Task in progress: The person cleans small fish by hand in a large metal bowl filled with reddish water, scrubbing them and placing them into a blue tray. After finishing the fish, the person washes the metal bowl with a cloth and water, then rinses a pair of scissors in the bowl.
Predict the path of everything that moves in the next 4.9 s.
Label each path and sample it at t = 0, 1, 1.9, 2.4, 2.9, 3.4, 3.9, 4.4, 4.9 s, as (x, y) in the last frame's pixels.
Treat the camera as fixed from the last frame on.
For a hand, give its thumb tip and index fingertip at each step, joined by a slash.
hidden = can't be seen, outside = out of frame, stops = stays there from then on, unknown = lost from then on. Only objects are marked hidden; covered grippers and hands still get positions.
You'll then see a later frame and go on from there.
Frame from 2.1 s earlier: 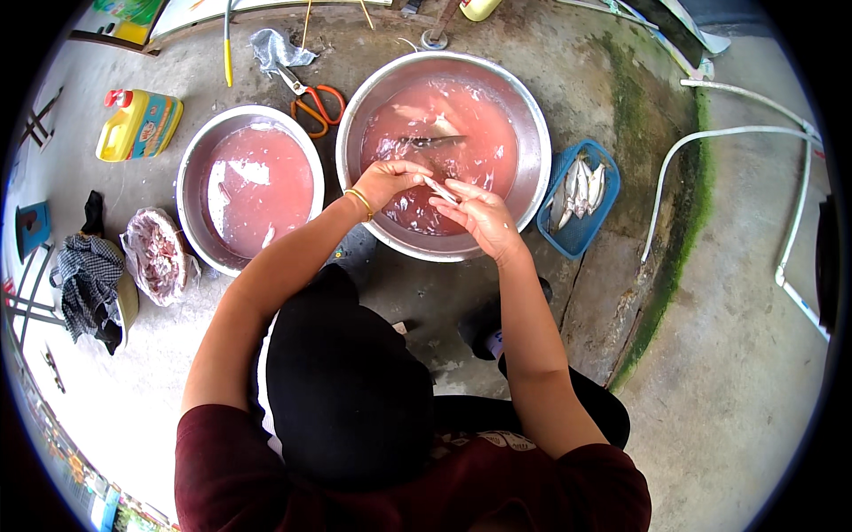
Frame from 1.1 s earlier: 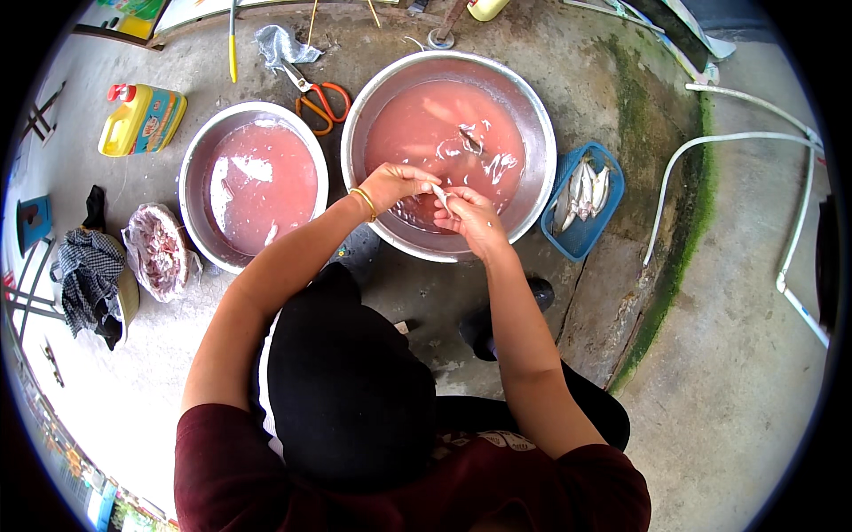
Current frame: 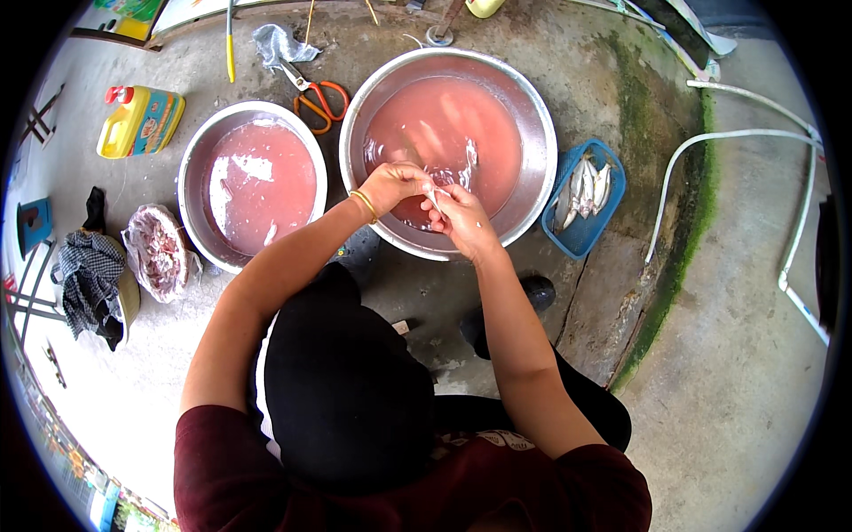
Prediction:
small silver fish: hidden hidden hidden (472, 152) (440, 175) (445, 185) (445, 190) (449, 193) (454, 195)
left hand: (429, 188)/(432, 187) (426, 186)/(436, 175) (418, 190)/(410, 188) (417, 184)/(421, 174) (443, 184)/(448, 187) stops
right hand: (436, 190)/(431, 195) (455, 199)/(455, 198) (512, 160)/(516, 155) (480, 158)/(484, 160) (431, 202)/(424, 194) (463, 182)/(454, 177) (462, 198)/(453, 188) (464, 197)/(459, 189) (453, 197)/(456, 198)

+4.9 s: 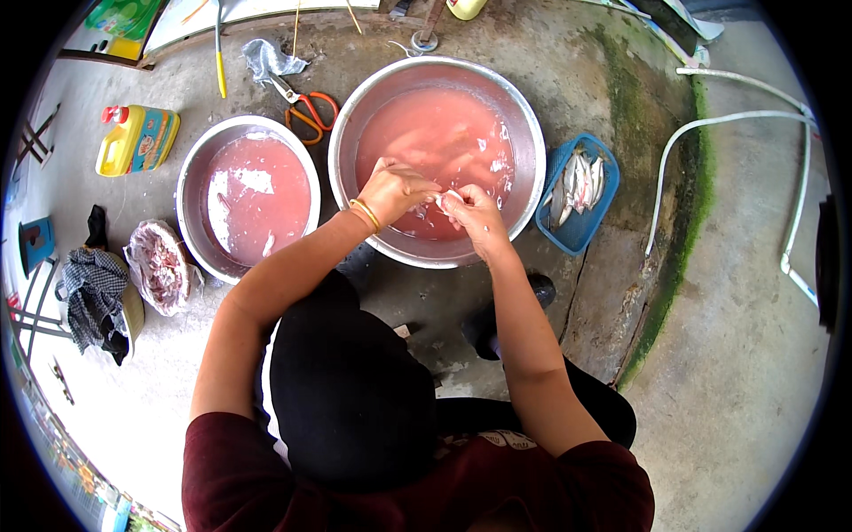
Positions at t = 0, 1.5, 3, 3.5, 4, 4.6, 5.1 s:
small silver fish: (446, 198) (451, 182) (573, 172) hidden hidden hidden hidden
left hand: (428, 198)/(433, 189) (438, 183)/(442, 164) (388, 184)/(402, 162) (392, 186)/(409, 170) (397, 178)/(403, 173) (397, 212)/(408, 205) (410, 160)/(411, 159)
right hand: (445, 200)/(448, 201) (455, 189)/(456, 180) (556, 182)/(558, 173) (453, 198)/(453, 184) (434, 194)/(435, 184) (432, 204)/(430, 199) (426, 194)/(431, 176)

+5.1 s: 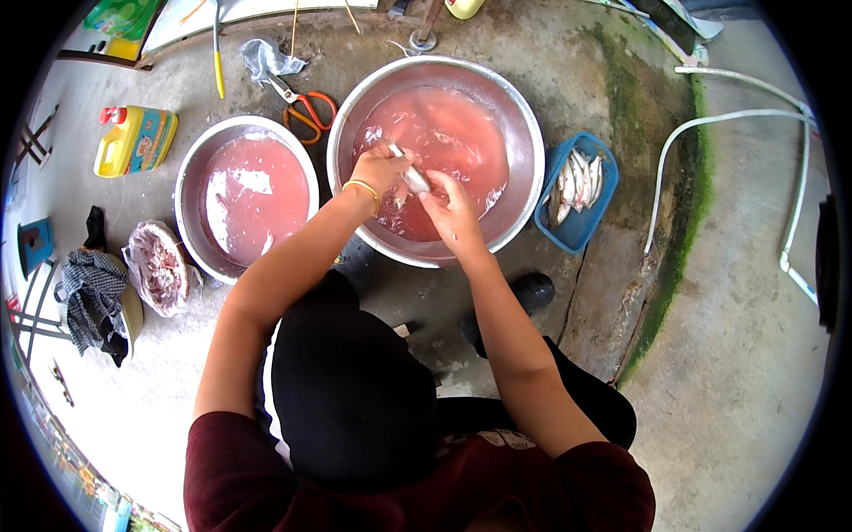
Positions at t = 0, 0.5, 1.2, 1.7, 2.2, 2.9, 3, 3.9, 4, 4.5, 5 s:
small silver fish: (410, 172) (418, 177) (425, 181) (443, 186) (465, 182) hidden hidden hidden hidden hidden hidden
small silver fish: hidden hidden hidden hidden hidden hidden hidden (430, 189) (429, 188) (437, 199) (448, 198)
left hand: (411, 159)/(411, 157) (413, 159)/(410, 160) (425, 187)/(430, 180) (425, 195)/(431, 174) (406, 187)/(413, 181) (396, 183)/(407, 173) (400, 183)/(409, 173) (412, 166)/(421, 170) (413, 167)/(421, 171) (424, 176)/(431, 180) (432, 195)/(438, 191)
right hand: (427, 193)/(432, 175) (432, 194)/(430, 178) (444, 193)/(442, 196) (450, 191)/(456, 200) (484, 184)/(491, 183) (470, 182)/(475, 177) (465, 181)/(466, 177) (449, 196)/(432, 191) (447, 199)/(432, 192) (446, 205)/(436, 200) (444, 199)/(446, 202)

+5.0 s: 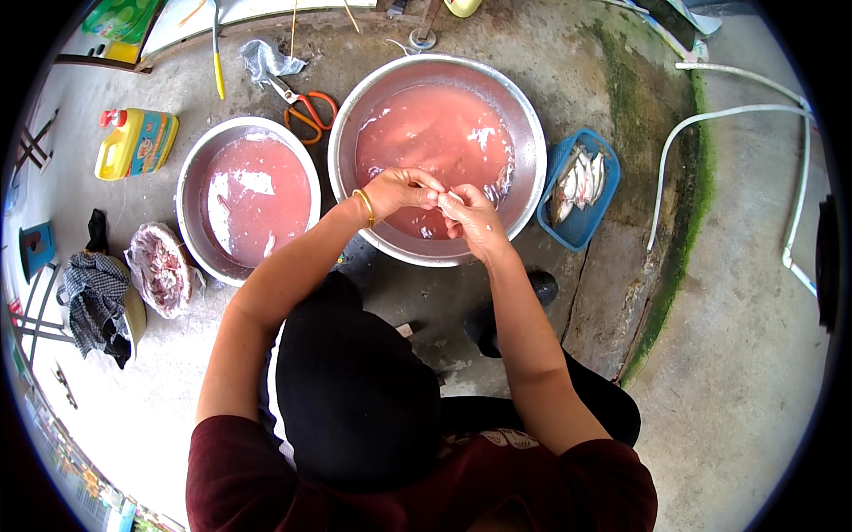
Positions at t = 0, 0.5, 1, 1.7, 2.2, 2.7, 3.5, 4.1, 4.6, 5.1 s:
small silver fish: (449, 197) (574, 164) hidden hidden hidden hidden hidden hidden hidden hidden
small silver fish: hidden hidden hidden (437, 187) (422, 170) (426, 178) (426, 189) (487, 161) hidden hidden
left hand: (433, 194)/(439, 190) (394, 187)/(406, 177) (396, 193)/(406, 187) (431, 190)/(438, 178) (417, 167)/(430, 167) (420, 176)/(432, 178) (430, 190)/(440, 185) (405, 196)/(420, 172) (394, 192)/(408, 182) (396, 191)/(407, 183)
right hand: (444, 198)/(447, 200) (554, 169)/(562, 160) (458, 162)/(464, 151) (450, 191)/(452, 185) (443, 194)/(430, 191) (442, 198)/(432, 199) (430, 200)/(432, 200) (511, 174)/(512, 162) (465, 132)/(472, 124) (459, 164)/(467, 157)

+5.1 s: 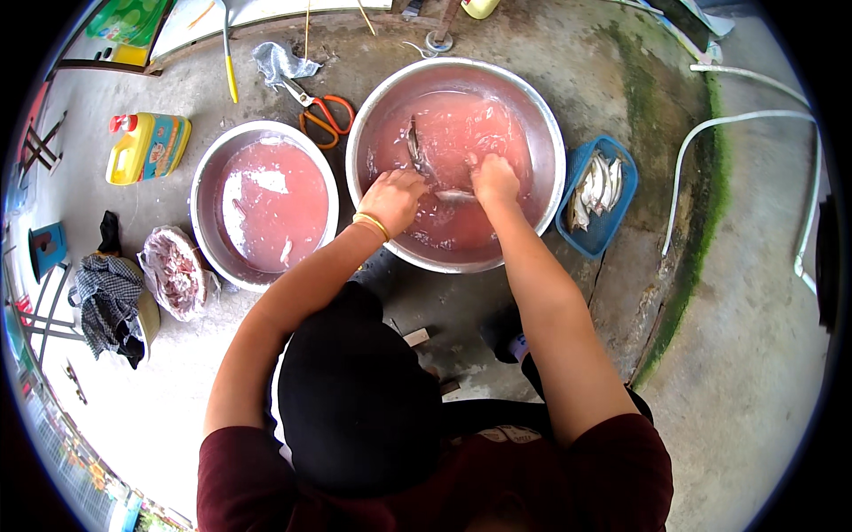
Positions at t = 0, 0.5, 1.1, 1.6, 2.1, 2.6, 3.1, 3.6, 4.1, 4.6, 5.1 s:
small silver fish: hidden (481, 175) (457, 187) (459, 194) (464, 203) (434, 196) (472, 199) hidden hidden hidden hidden
small silver fish: hidden hidden hidden hidden hidden hidden hidden hidden (493, 157) (445, 203) (447, 207)
left hand: (413, 197)/(424, 189) (414, 194)/(427, 184) (450, 191)/(461, 179) (451, 199)/(461, 189) (451, 206)/(463, 194) (421, 197)/(424, 193) (440, 200)/(443, 193) (409, 193)/(419, 187) (414, 194)/(422, 187) (435, 189)/(443, 189) (436, 192)/(447, 190)
right hand: (475, 168)/(483, 161) (482, 173)/(489, 170) (479, 189)/(483, 174) (475, 197)/(471, 192) (468, 205)/(466, 205) (486, 196)/(489, 183) (494, 195)/(493, 193) (511, 151)/(513, 138) (489, 159)/(487, 150) (464, 210)/(443, 204) (459, 216)/(448, 211)

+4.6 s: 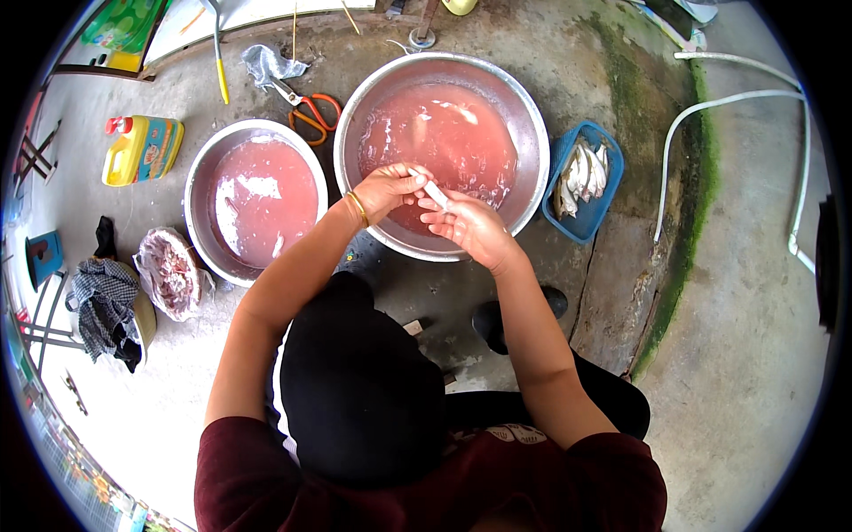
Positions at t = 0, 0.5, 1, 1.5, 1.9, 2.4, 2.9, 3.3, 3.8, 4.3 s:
small silver fish: (433, 192) (435, 195) (442, 192) (536, 168) hidden hidden hidden hidden hidden hidden
small yellowish fish: hidden hidden hidden hidden hidden (468, 153) (429, 187) (567, 158) (580, 171) (580, 171)
left hand: (423, 178)/(431, 178) (424, 181)/(434, 180) (435, 191)/(442, 188) (404, 176)/(408, 173) (403, 195)/(416, 187) (409, 186)/(416, 180) (415, 169)/(421, 174) (411, 172)/(415, 168) (402, 184)/(410, 177) (421, 180)/(427, 174)
right hand: (452, 197)/(431, 192) (447, 204)/(436, 200) (448, 193)/(444, 203) (544, 179)/(549, 160) (491, 143)/(496, 131) (468, 159)/(463, 163) (428, 193)/(417, 195) (577, 160)/(577, 154) (463, 166)/(454, 154) (429, 190)/(432, 193)

